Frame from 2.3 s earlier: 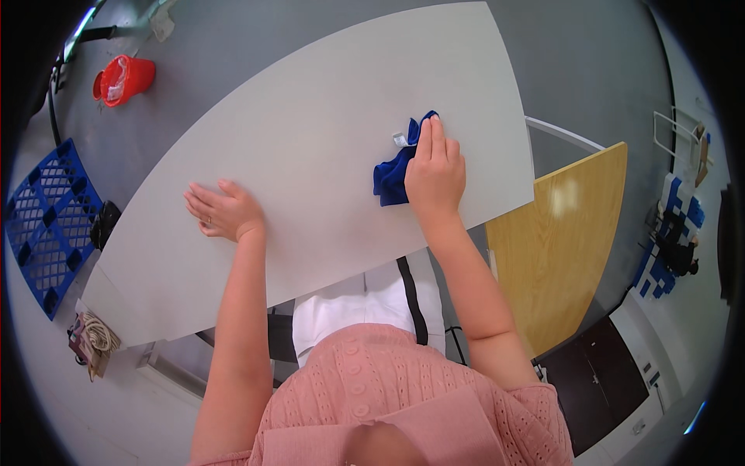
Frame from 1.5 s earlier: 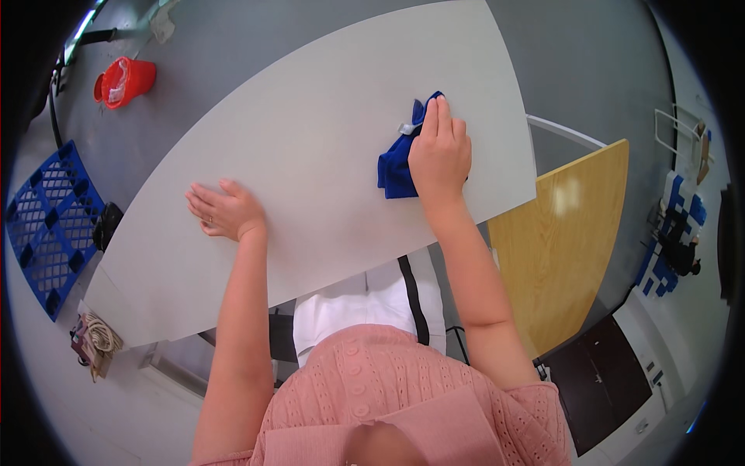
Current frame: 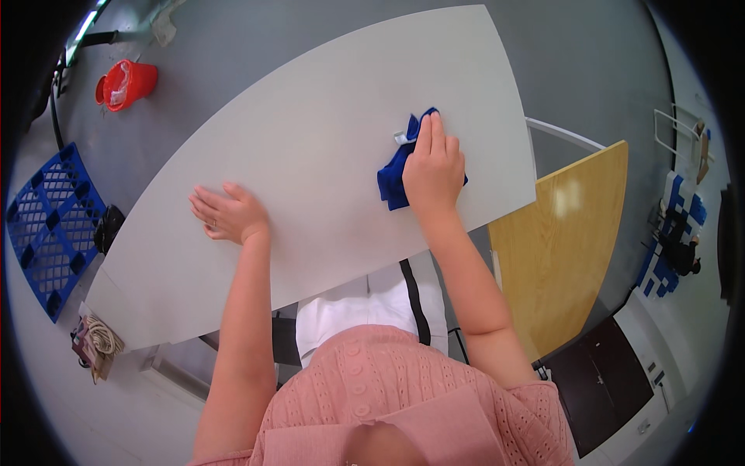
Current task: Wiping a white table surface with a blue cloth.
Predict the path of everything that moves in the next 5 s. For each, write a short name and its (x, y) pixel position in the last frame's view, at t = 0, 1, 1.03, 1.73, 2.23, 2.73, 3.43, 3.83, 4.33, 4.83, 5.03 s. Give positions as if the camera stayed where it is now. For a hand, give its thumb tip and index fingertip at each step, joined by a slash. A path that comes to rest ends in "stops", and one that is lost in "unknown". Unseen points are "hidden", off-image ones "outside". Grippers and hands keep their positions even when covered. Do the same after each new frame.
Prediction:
blue cloth: (412, 164) (414, 212) (430, 198) (335, 199) (342, 96) (317, 262) (305, 256) (302, 256) (296, 255) (293, 250) (295, 256)
right hand: (427, 147)/(433, 120) (409, 196)/(401, 168) (436, 180)/(431, 150) (313, 205)/(289, 194) (321, 68)/(327, 39) (310, 259)/(284, 257) (288, 257)/(266, 249) (286, 254)/(264, 246) (282, 249)/(256, 240) (283, 256)/(262, 243) (284, 260)/(262, 251)

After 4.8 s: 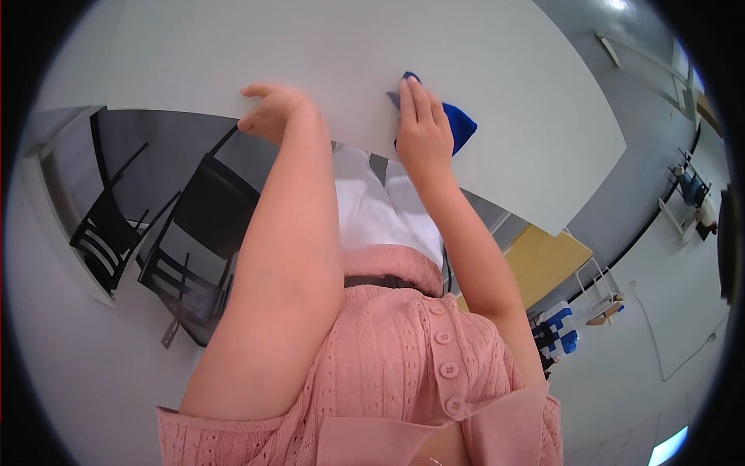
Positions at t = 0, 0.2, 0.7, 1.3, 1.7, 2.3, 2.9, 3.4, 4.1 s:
blue cloth: (440, 118) (436, 123) (436, 123) (433, 121) (430, 119) (421, 25) (499, 143) (417, 63) (412, 55)
right hand: (412, 111)/(413, 82) (410, 114)/(405, 87) (412, 113)/(408, 84) (410, 113)/(410, 85) (409, 100)/(410, 72) (399, 2)/outside (513, 130)/(519, 103) (411, 40)/(397, 17) (404, 27)/(390, 7)

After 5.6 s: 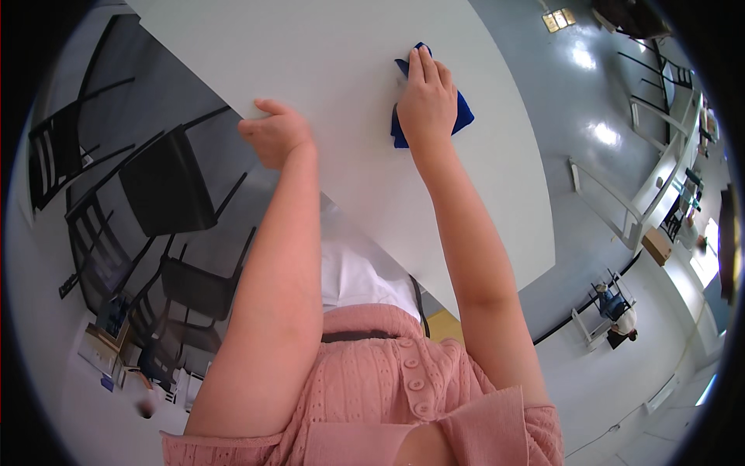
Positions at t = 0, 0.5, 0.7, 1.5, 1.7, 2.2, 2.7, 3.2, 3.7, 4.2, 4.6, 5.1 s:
blue cloth: (431, 105) (426, 107) (421, 120) (419, 130) (428, 101) (425, 98) (418, 110) (418, 114) (415, 104) (415, 87) (415, 82) (417, 127)
right hand: (416, 83)/(419, 58) (405, 87)/(408, 61) (397, 98)/(397, 72) (406, 110)/(407, 84) (421, 77)/(424, 50) (406, 76)/(413, 50) (397, 87)/(401, 61) (396, 92)/(399, 67) (398, 76)/(400, 51) (401, 65)/(405, 38) (403, 55)/(405, 28) (401, 117)/(384, 93)

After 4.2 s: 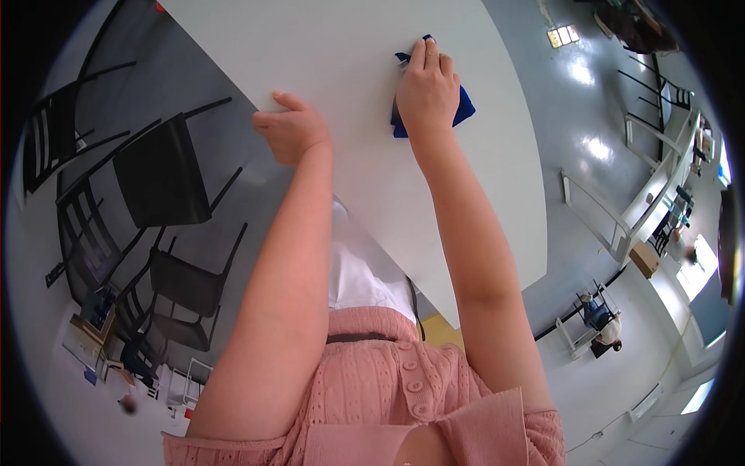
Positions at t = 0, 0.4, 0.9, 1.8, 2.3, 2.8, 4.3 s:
blue cloth: (431, 96) (430, 90) (430, 134) (427, 191) (457, 163) (417, 214) (455, 280)
right hand: (419, 72)/(426, 46) (421, 62)/(426, 37) (414, 124)/(400, 98) (410, 205)/(388, 193) (442, 146)/(452, 124) (389, 207)/(392, 185) (476, 281)/(484, 282)

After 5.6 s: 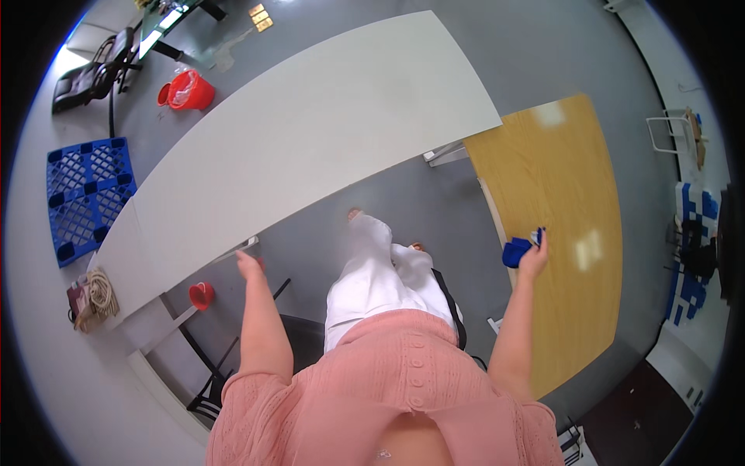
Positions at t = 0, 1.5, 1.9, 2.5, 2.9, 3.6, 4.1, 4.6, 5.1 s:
blue cloth: (519, 250) (466, 111) (457, 96) (449, 79) (448, 70) (441, 58) (437, 54) (446, 73) (454, 82)
left hand: (237, 249)/(252, 254) (360, 96)/(325, 97) (354, 105)/(321, 106) (350, 109)/(320, 108) unknown
right hand: (535, 243)/(541, 226) (455, 105)/(453, 87) (440, 88)/(434, 72) (432, 69)/(431, 55) (432, 59)/(434, 46) (435, 43)/(435, 32) (434, 39)/(431, 27) (448, 59)/(444, 47) (454, 56)/(455, 57)

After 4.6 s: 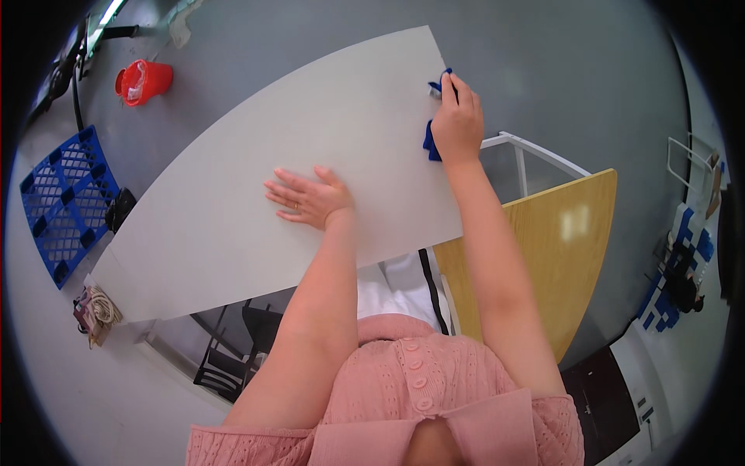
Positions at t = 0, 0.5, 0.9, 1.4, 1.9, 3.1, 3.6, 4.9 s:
blue cloth: (441, 125) (450, 136) (462, 135) (459, 137) (469, 133) (452, 107) (465, 124) (467, 120)
right hand: (448, 100)/(448, 79) (460, 96)/(460, 93) (459, 94)/(458, 93) (456, 91)/(451, 90) (453, 87)/(452, 87) (439, 67)/(441, 69) (450, 84)/(449, 86) (456, 76)/(451, 77)

